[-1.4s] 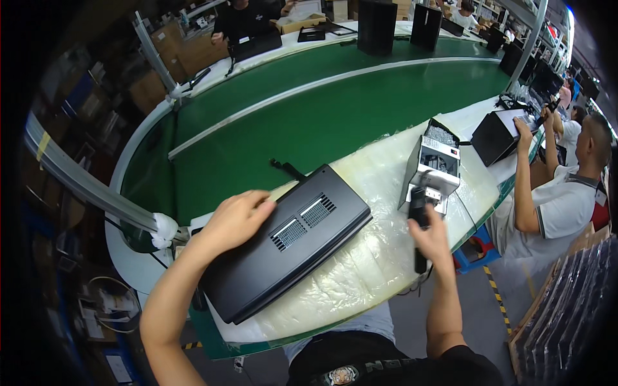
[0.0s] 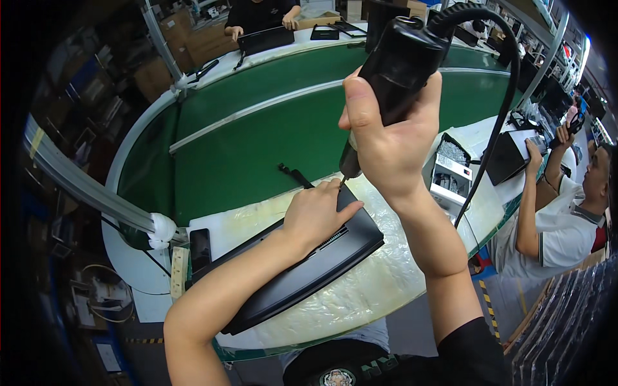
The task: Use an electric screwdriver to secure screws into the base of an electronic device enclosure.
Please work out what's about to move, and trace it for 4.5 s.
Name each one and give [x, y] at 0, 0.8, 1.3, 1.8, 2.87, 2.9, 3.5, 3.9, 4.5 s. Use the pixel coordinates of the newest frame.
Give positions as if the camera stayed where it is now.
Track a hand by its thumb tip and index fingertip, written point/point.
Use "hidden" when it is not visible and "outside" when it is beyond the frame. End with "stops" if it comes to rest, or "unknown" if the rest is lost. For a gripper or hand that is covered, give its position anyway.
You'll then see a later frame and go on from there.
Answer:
black electronic device enclosure: [301, 253] [301, 253] [302, 258] [305, 260] [301, 269] [301, 269] [300, 258] [294, 249] [344, 214]
black corded electric screwdriver: [386, 101] [345, 108] [488, 194] [473, 204] [230, 174] [230, 172] [497, 209] [483, 197] [580, 109]
left hand: [357, 205]/[336, 188] [356, 204]/[334, 189] [273, 245]/[258, 227] [299, 244]/[277, 232] [303, 244]/[281, 240] [304, 245]/[281, 240] [201, 231]/[230, 249] [178, 242]/[200, 246] [394, 155]/[357, 117]
right hand: [340, 87]/[382, 54] [310, 97]/[343, 65] [480, 178]/[500, 173] [486, 174]/[498, 154] [202, 194]/[235, 121] [200, 194]/[234, 120] [519, 171]/[527, 164] [471, 181]/[494, 177] unknown

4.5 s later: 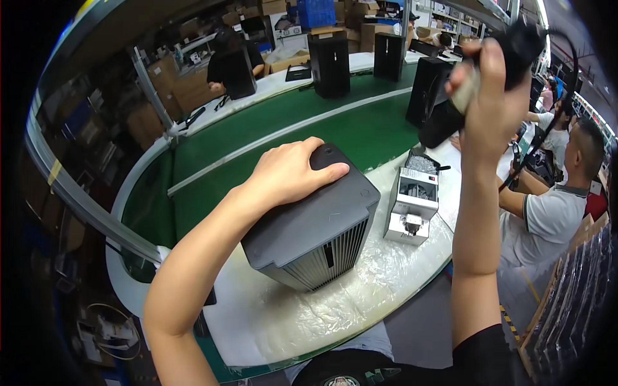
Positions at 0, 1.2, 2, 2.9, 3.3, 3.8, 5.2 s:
black electronic device enclosure: [314, 224] [316, 223] [298, 218] [317, 239] [319, 242] [317, 246] [315, 240]
black corded electric screwdriver: [478, 87] [327, 45] [443, 191] [449, 191] [329, 130] [293, 141] [443, 201]
left hand: [344, 171]/[317, 148] [346, 177]/[317, 150] [223, 206]/[251, 213] [310, 229]/[295, 213] [312, 233]/[297, 215] [312, 233]/[297, 215] [257, 277]/[250, 266]
right hand: [492, 43]/[480, 44] [294, 0]/outside [431, 183]/[450, 174] [450, 170]/[460, 167] [315, 103]/[327, 98] [264, 139]/[290, 109] [433, 191]/[453, 185]

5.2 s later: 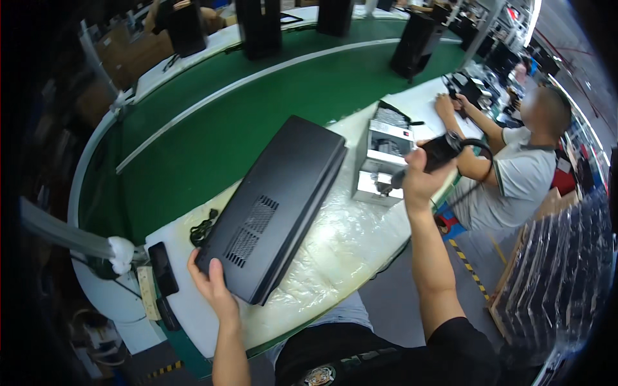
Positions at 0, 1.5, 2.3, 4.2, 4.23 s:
black electronic device enclosure: [275, 207] [279, 239] [278, 208] [274, 217] [276, 214]
black corded electric screwdriver: [425, 161] [139, 193] [429, 153] [214, 191] [259, 186]
left hand: [214, 260]/[205, 246] [229, 258]/[214, 244] [216, 262]/[208, 244] [207, 256]/[222, 245] [206, 255]/[224, 246]
right hand: [414, 149]/[436, 144] [124, 222]/[131, 166] [415, 138]/[439, 132] [140, 199]/[189, 27] [213, 191]/[249, 22]

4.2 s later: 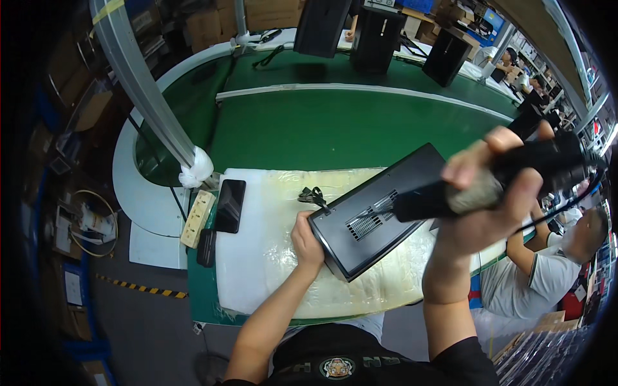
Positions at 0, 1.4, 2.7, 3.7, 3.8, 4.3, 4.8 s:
black electronic device enclosure: [379, 212] [295, 96] [316, 69] stops
black corded electric screwdriver: [491, 183] [446, 232] [420, 222] stops
left hand: [301, 216]/[317, 216] [249, 127]/[261, 113] [332, 206]/[338, 205] stops
right hand: [532, 177]/[536, 118] [456, 213]/[453, 212] [335, 191]/[334, 190] stops

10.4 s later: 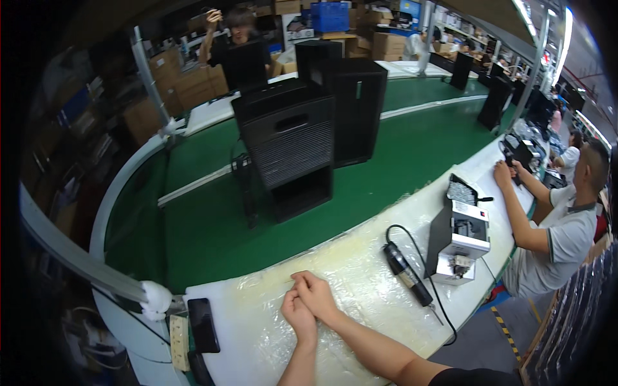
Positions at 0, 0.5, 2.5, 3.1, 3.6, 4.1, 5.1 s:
left hand: [299, 294]/[306, 292] [299, 295]/[306, 291] [299, 295]/[307, 292] [299, 295]/[307, 291] [298, 295]/[306, 292] [298, 293]/[306, 291] [248, 127]/[234, 108]

